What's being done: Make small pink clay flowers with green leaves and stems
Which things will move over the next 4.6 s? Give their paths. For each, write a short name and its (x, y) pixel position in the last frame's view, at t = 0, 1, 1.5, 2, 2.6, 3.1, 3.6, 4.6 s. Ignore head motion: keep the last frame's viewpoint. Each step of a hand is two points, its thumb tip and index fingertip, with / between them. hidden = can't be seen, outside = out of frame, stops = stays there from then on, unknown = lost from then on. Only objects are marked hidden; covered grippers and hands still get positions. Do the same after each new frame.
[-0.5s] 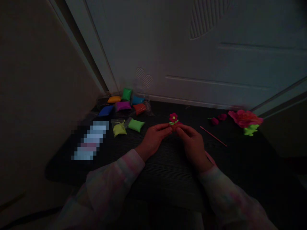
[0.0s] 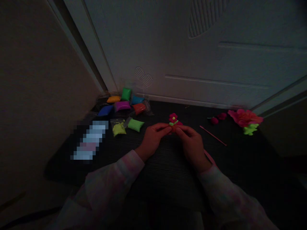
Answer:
right hand: (176, 129)/(174, 127) (173, 130)/(175, 123) (175, 129)/(174, 125) (178, 128)/(177, 122) (177, 128)/(176, 128) (176, 128)/(175, 129) (177, 128)/(175, 130) (180, 126)/(177, 123)

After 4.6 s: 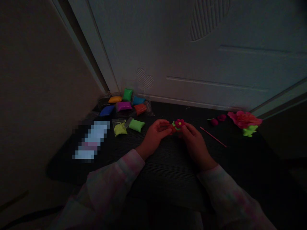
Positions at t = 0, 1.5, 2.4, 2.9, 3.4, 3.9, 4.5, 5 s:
small pink clay flower in orange pot: (177, 126) (174, 123) (172, 124) (174, 122) (173, 123) (175, 122) (198, 116) (190, 121)
left hand: (173, 131)/(169, 125) (171, 130)/(171, 127) (171, 131)/(172, 129) (170, 129)/(170, 126) (170, 130)/(171, 127) (170, 128)/(169, 130) (170, 129)/(170, 130) (164, 124)/(165, 125)
right hand: (181, 127)/(178, 124) (174, 132)/(179, 126) (174, 133)/(178, 127) (175, 131)/(178, 126) (175, 132)/(178, 126) (177, 130)/(179, 126) (194, 121)/(195, 117) (189, 125)/(189, 121)

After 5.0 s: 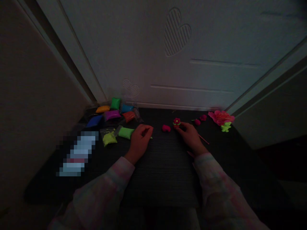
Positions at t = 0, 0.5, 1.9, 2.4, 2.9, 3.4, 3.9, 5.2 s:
small pink clay flower in orange pot: (177, 123) (177, 125) (165, 137) (163, 140) stops
left hand: (152, 129)/(153, 130) (152, 129)/(153, 130) (160, 139)/(163, 135) (161, 143)/(164, 143) stops
right hand: (176, 128)/(176, 124) (177, 129)/(177, 124) (166, 143)/(163, 138) (166, 144)/(164, 142) (166, 144)/(164, 144) stops

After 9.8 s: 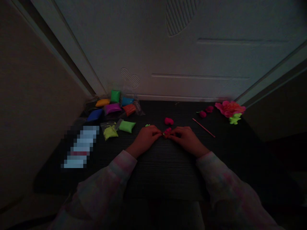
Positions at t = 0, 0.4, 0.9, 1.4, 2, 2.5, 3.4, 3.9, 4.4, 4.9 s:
small pink clay flower in orange pot: (167, 133) (167, 133) (167, 133) (167, 133) (167, 133) (167, 133) (167, 133) (187, 117) stops
left hand: (161, 135)/(163, 136) (161, 135)/(163, 136) (161, 135)/(163, 136) (161, 134)/(163, 135) (162, 135)/(163, 135) (162, 135)/(165, 135) (163, 136)/(165, 136) (162, 132)/(163, 130) (162, 131)/(162, 131) (144, 120)/(146, 114)
right hand: (168, 137)/(166, 137) (168, 137)/(166, 137) (168, 137)/(165, 136) (168, 137)/(166, 136) (168, 137)/(166, 137) (168, 137)/(166, 136) (167, 137)/(165, 137) (185, 123)/(184, 121) (186, 122)/(186, 122) (194, 120)/(195, 119)

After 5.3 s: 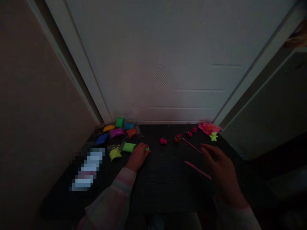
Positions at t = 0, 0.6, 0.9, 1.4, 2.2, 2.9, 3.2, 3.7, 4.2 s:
bag of yellow clay: (115, 153) (115, 153) (115, 153) (115, 153) (130, 152) (142, 160) (142, 161) (142, 161) (138, 157)
left hand: (149, 151)/(150, 150) (152, 150)/(152, 146) (153, 152)/(153, 146) (137, 148)/(135, 140) (135, 155)/(131, 144) (144, 164)/(144, 155) (144, 165)/(145, 156) (145, 165)/(145, 156) (141, 160)/(140, 154)
right hand: (200, 149)/(198, 146) (157, 157)/(155, 149) (153, 152)/(149, 151) (150, 152)/(150, 149) (148, 148)/(144, 145) (148, 162)/(146, 162) (147, 162)/(145, 163) (147, 162)/(147, 162) (162, 143)/(159, 145)

